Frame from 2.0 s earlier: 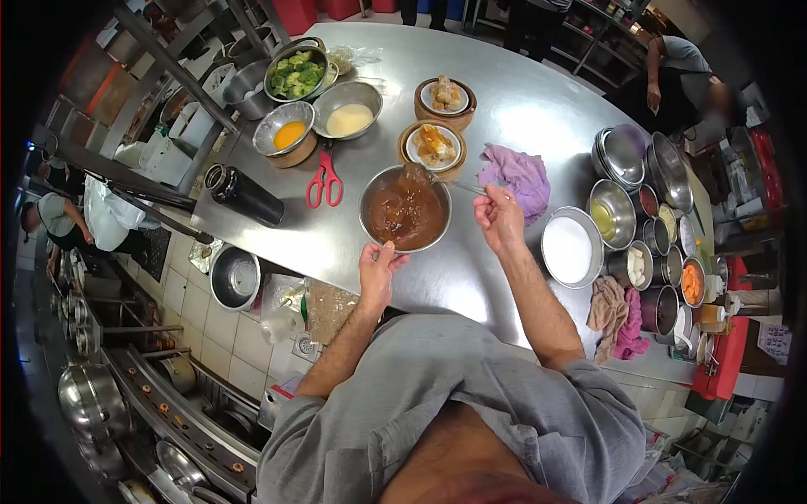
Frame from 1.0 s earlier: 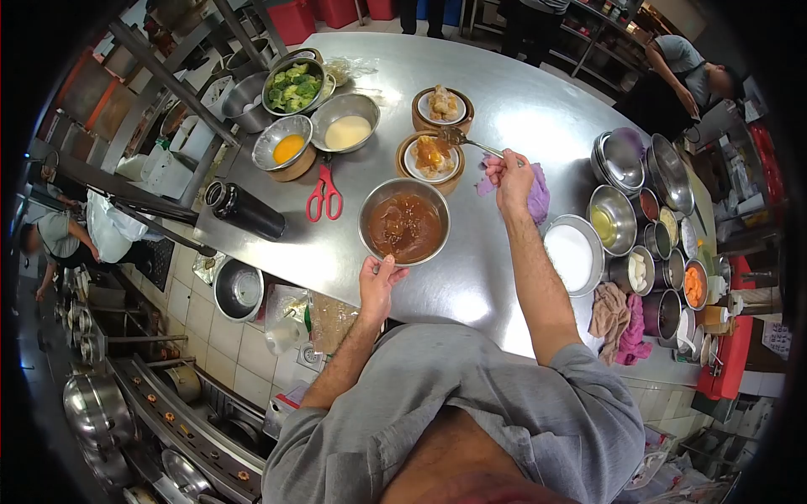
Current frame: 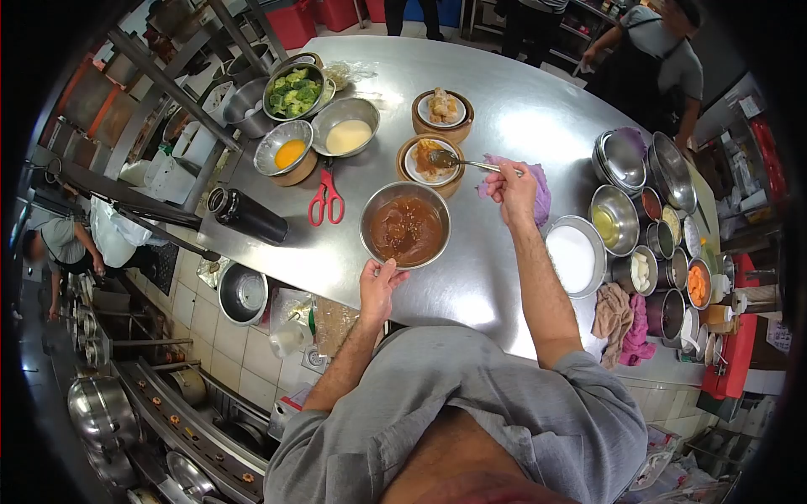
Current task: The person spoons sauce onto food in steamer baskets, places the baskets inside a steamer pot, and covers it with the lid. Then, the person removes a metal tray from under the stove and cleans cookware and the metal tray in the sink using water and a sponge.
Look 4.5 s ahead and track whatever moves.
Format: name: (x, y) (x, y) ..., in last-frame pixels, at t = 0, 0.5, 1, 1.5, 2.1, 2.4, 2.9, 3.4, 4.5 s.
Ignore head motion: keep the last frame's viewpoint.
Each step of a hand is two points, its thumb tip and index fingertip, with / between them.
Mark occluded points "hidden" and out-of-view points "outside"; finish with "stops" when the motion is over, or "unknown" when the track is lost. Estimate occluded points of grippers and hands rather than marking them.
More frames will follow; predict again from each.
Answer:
steel bowl of brown sauce: (405, 226) (403, 223) (401, 210) (389, 206) (390, 180) (398, 140) (389, 157) (372, 175) (370, 183)
metal spoon: (469, 163) (465, 137) (411, 209) (398, 241) (409, 166) (444, 101) (461, 100) (467, 89) (473, 92)
left hand: (390, 260)/(390, 262) (381, 258)/(383, 258) (383, 246)/(385, 243) (381, 242)/(382, 240) (377, 218)/(375, 220) (384, 177)/(383, 174) (374, 194)/(374, 193) (359, 212)/(358, 211) (357, 223)/(356, 219)
right hand: (501, 162)/(500, 164) (508, 146)/(503, 150) (437, 216)/(433, 214) (426, 249)/(423, 253) (455, 175)/(450, 177) (488, 114)/(483, 117) (486, 105)/(481, 108) (485, 94)/(483, 95) (492, 99)/(488, 99)

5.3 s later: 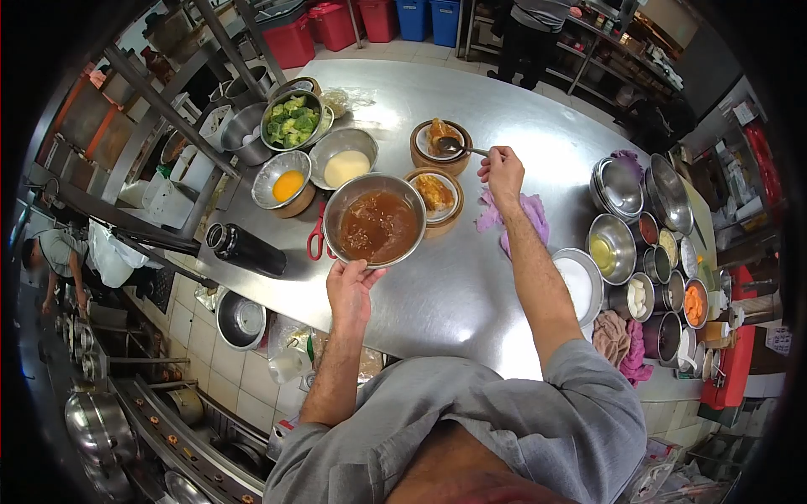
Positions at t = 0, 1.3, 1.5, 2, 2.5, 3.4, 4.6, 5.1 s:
steel bowl of brown sauce: (375, 220) (377, 216) (383, 221) (399, 192) (389, 217) (365, 240) (370, 269) (370, 269)
metal spoon: (468, 150) (398, 241) (392, 239) (446, 131) (461, 124) (472, 138) (393, 275) (393, 275)
left hand: (360, 259)/(359, 258) (365, 254)/(364, 252) (372, 258)/(369, 260) (384, 231)/(380, 233) (374, 254)/(373, 254) (354, 279)/(351, 279) (337, 300)/(329, 298) (391, 216)/(401, 203)
right hand: (491, 150)/(486, 153) (435, 230)/(431, 234) (432, 230)/(426, 234) (490, 145)/(483, 145) (479, 125)/(475, 126) (487, 147)/(484, 143) (437, 237)/(439, 233) (461, 173)/(455, 156)

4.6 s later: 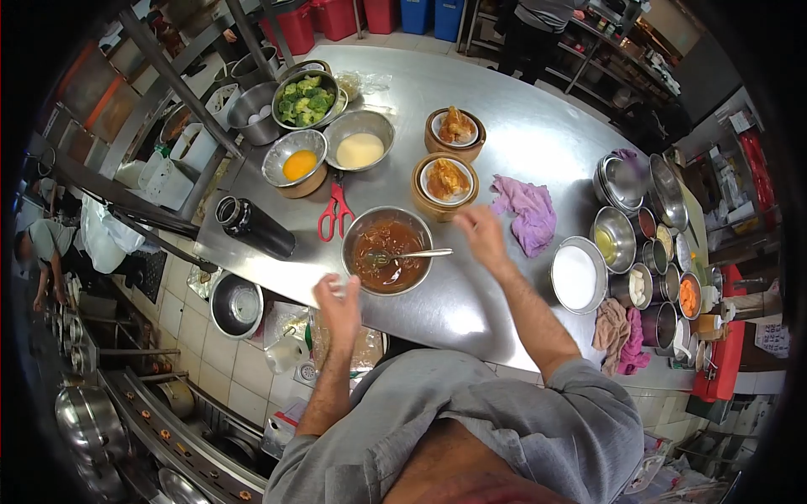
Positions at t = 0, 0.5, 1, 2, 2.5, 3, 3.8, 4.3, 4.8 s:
light bamboo basket with food: (445, 184) (460, 180) (462, 177) (286, 363) (199, 474) (161, 466) (133, 438) stops
darker bamboo basket with food: (454, 132) (460, 131) (461, 130) (425, 143) (192, 389) (133, 387) (85, 365) (69, 368) (49, 364)
left hand: (356, 280)/(346, 278) (410, 197)/(422, 184) (423, 207)/(426, 198) (315, 371)/(307, 363) (221, 481)/(214, 482) (174, 471)/(169, 473) (137, 439)/(134, 441) (104, 447)/(101, 450) unknown
right hand: (459, 219)/(461, 214) (476, 160)/(472, 143) (473, 159)/(470, 144) (476, 171)/(472, 153) (234, 398)/(214, 395) (152, 385)/(139, 382) (94, 360)/(87, 358) (75, 361)/(70, 360) (54, 352)/(50, 352)

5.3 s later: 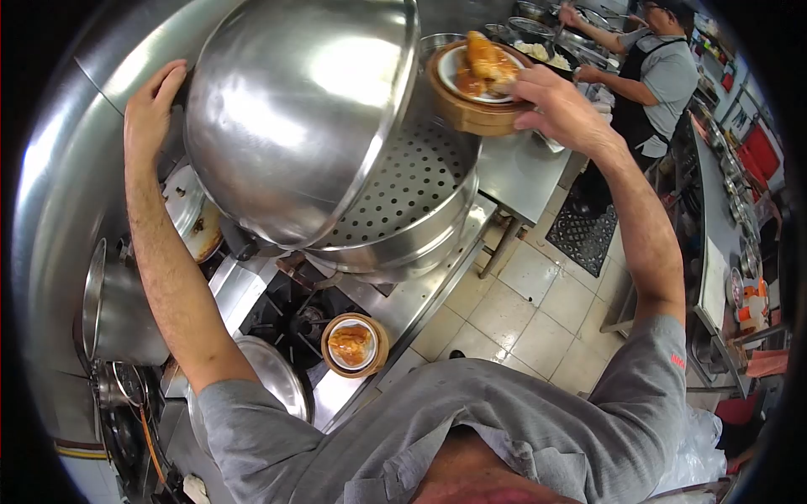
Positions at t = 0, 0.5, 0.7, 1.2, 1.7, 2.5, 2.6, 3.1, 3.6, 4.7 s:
light bamboo basket with food: (354, 345) (354, 345) (354, 345) (354, 345) (379, 319) (476, 214) (447, 172) (348, 222) hidden hidden
darker bamboo basket with food: (482, 86) (413, 120) (379, 140) (315, 186) (315, 186) (315, 186) (315, 186) hidden hidden hidden
domed steel steamer lid: (303, 120) (273, 130) (275, 133) (265, 163) (268, 155) (272, 141) (278, 140) (268, 131) (294, 135) outside
left hand: (179, 68)/(180, 64) (138, 109)/(141, 102) (137, 109)/(141, 101) (134, 113)/(138, 108) unknown
right hand: (525, 122)/(524, 99) (359, 156)/(360, 143) (351, 142)/(343, 137) (397, 340)/(380, 336) unknown

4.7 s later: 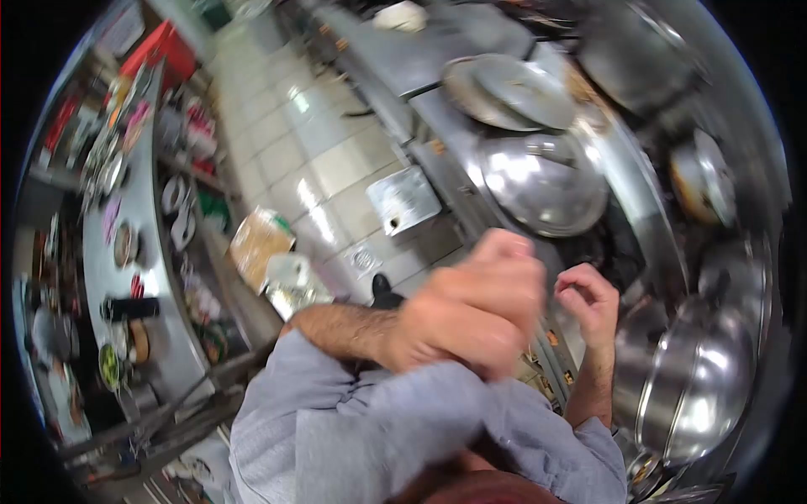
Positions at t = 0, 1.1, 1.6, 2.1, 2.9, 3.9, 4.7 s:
left hand: (511, 383)/(473, 364) (154, 66)/(182, 62) (175, 20)/(187, 24) (153, 26)/(164, 28) outside/(177, 3) outside outside
right hand: (559, 296)/(560, 282) (294, 73)/(293, 75) (269, 32)/(270, 36) (236, 31)/(238, 33) (225, 7)/(227, 9) outside outside

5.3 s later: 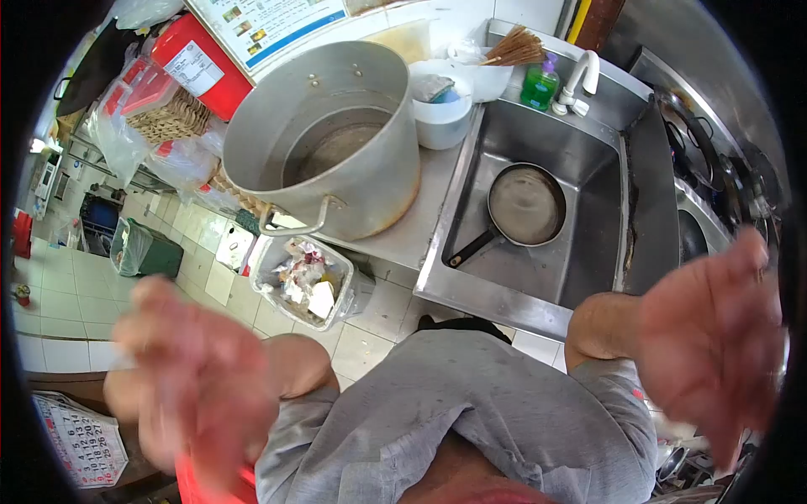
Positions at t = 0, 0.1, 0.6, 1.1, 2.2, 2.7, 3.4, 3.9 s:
large aluminum stockpot: (324, 141) (324, 141) (322, 158) (321, 169) (301, 136) (300, 120) (288, 109) (298, 113)
left hand: (230, 436)/(177, 360) (278, 294)/(223, 244) (277, 245)/(273, 264) (189, 205)/(194, 208) outside outside outside outside
right hand: (740, 360)/(774, 300) (704, 229)/(706, 166) (438, 137)/(437, 132) (434, 78)/(399, 84) (510, 77)/(461, 80) (519, 72)/(465, 76) (520, 69)/(470, 85) (514, 83)/(467, 103)

